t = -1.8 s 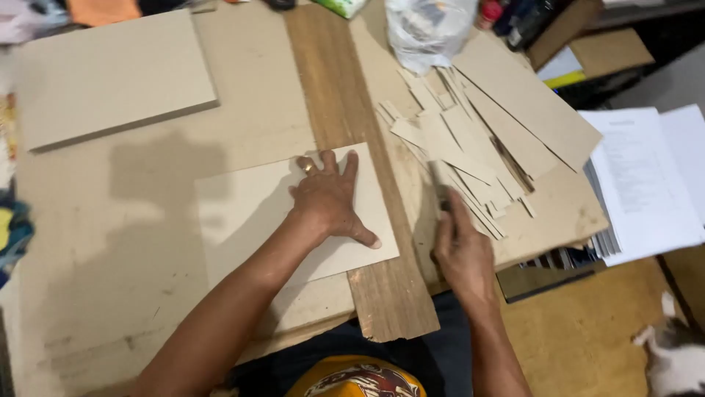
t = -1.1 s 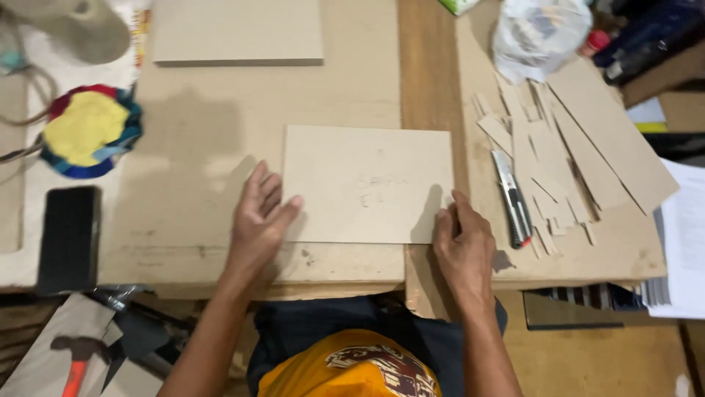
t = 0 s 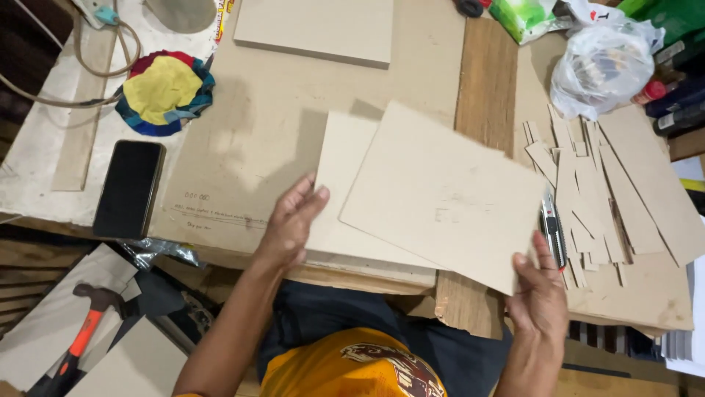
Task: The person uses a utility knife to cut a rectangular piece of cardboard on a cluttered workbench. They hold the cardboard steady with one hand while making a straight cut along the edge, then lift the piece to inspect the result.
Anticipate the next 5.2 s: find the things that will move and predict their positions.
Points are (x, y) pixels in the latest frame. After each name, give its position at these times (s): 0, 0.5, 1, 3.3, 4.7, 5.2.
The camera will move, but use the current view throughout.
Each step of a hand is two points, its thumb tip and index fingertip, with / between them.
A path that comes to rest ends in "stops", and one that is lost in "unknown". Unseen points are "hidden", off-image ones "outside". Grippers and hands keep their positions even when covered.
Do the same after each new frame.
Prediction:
cardboard sheet marked SAMPLE E-4: (443, 196) (511, 228) (493, 259) hidden (339, 234) (373, 218)
plain cardboard sheet: (358, 193) (325, 29) (313, 17) (310, 1) stops
plain cardboard sheet: (134, 364) (134, 364) (134, 364) outside (186, 221) (367, 189)
left hand: (324, 186)/(324, 166) (241, 1)/outside (343, 65)/(350, 44) (157, 337)/(126, 332) (468, 178)/(441, 161) (289, 219)/(260, 173)
right hand: (515, 260)/(539, 233) (575, 307)/(601, 280) (567, 331)/(587, 308) unknown

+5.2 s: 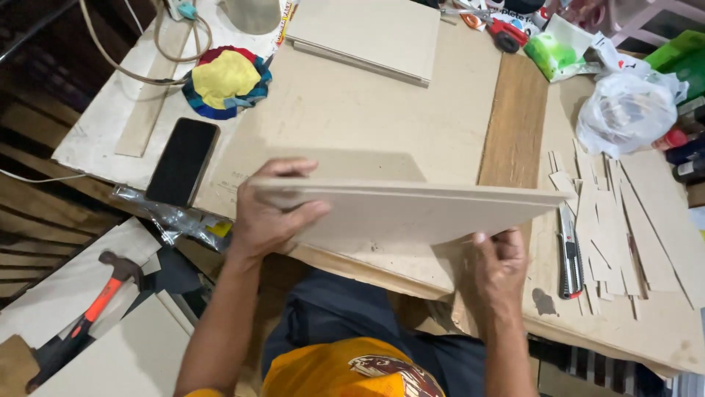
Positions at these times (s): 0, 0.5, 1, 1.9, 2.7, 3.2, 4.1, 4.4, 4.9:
cardboard sheet marked SAMPLE E-4: (402, 217) (425, 206) (421, 208) (401, 157) (402, 143) (414, 136) (427, 176) (423, 174) (411, 166)
plain cardboard sheet: (402, 189) (424, 185) (425, 191) (403, 131) (409, 119) hidden hidden hidden hidden
left hand: (329, 204)/(310, 159) (344, 196)/(323, 163) (346, 203)/(324, 177) (333, 135)/(310, 134) (329, 143)/(324, 108) (345, 129)/(322, 97) (357, 152)/(335, 123) (353, 153)/(334, 124) (334, 157)/(321, 116)
right hand: (471, 234)/(484, 221) (490, 236)/(512, 221) (491, 234)/(526, 218) (470, 186)/(476, 192) (455, 181)/(452, 189) (483, 185)/(487, 182) (506, 204)/(507, 213) (503, 205)/(500, 200) (488, 195)/(491, 189)

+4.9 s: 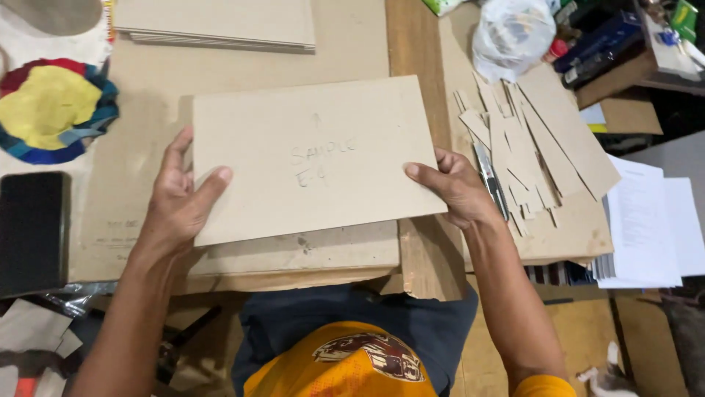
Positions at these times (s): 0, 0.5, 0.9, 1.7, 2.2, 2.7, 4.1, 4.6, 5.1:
cardboard sheet marked SAMPLE E-4: (317, 158) (314, 154) (281, 140) (277, 143) (282, 125) (299, 149) (322, 150) (337, 164) (374, 176)
plain cardboard sheet: hidden hidden (273, 94) (272, 111) hidden hidden hidden hidden (375, 208)
left hand: (227, 172)/(196, 127) (222, 180)/(171, 124) (180, 160)/(152, 116) (191, 159)/(180, 130) (197, 153)/(157, 110) (227, 166)/(170, 111) (228, 168)/(194, 126) (251, 136)/(242, 122) (358, 104)/(359, 90)
right hand: (403, 168)/(405, 158) (413, 179)/(406, 157) (379, 169)/(391, 175) (369, 165)/(363, 150) (385, 166)/(386, 156) (396, 179)/(398, 167) (412, 191)/(433, 188) (397, 243)/(401, 220) (354, 279)/(349, 265)

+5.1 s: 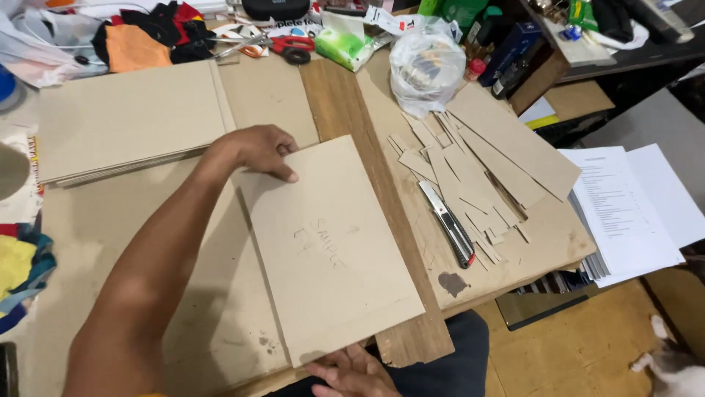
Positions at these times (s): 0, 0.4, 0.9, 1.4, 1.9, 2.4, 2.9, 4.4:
utility knife: (447, 225) (447, 225) (447, 225) (447, 225) (447, 225) (441, 213) (432, 203) (372, 144)
cardboard sheet marked SAMPLE E-4: (327, 243) (330, 219) (336, 217) stops
plain cardboard sheet: (336, 276) (345, 284) (352, 287) (349, 293) (347, 294) (358, 287) stops
left hand: (291, 179)/(292, 163) (302, 160)/(303, 149) (310, 157)/(307, 147) (311, 154)/(310, 139) (340, 159)/(349, 145) (382, 240)/(354, 164) (387, 245)/(359, 164) (383, 248)/(357, 165)
right hand: (330, 360)/(328, 339) (342, 343)/(333, 321) (354, 343)/(334, 323) (331, 206)/(345, 180) (333, 207)/(348, 180) (442, 233)/(457, 213) (435, 214)/(441, 193) (376, 156)/(374, 138)

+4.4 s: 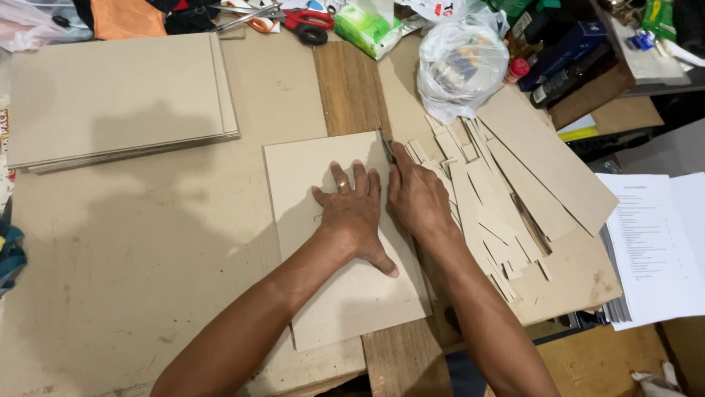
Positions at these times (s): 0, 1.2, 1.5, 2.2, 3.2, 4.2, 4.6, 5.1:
utility knife: (391, 154) (435, 325) (435, 333) (467, 345) (390, 155) (435, 323) (438, 348) (440, 257)
right hand: (393, 169)/(393, 145) (441, 376)/(445, 330) (444, 392)/(450, 340) (470, 388)/(479, 348) (396, 173)/(395, 149) (442, 364)/(443, 319) outside/(448, 351) (441, 285)/(446, 249)

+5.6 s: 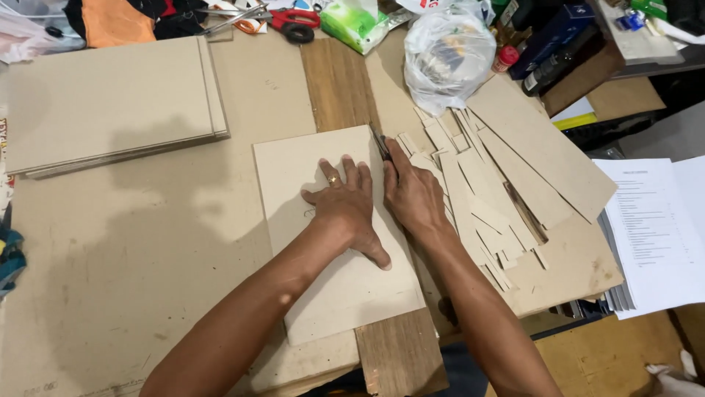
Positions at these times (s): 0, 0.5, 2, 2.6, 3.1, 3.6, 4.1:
utility knife: (381, 147) (378, 145) (426, 320) (429, 329) (455, 346) (390, 159) (380, 149)
right hand: (389, 165)/(386, 139) (386, 165)/(382, 139) (437, 374)/(440, 326) (439, 384)/(444, 336) (461, 384)/(467, 344) (398, 179)/(396, 153) (386, 167)/(384, 143)

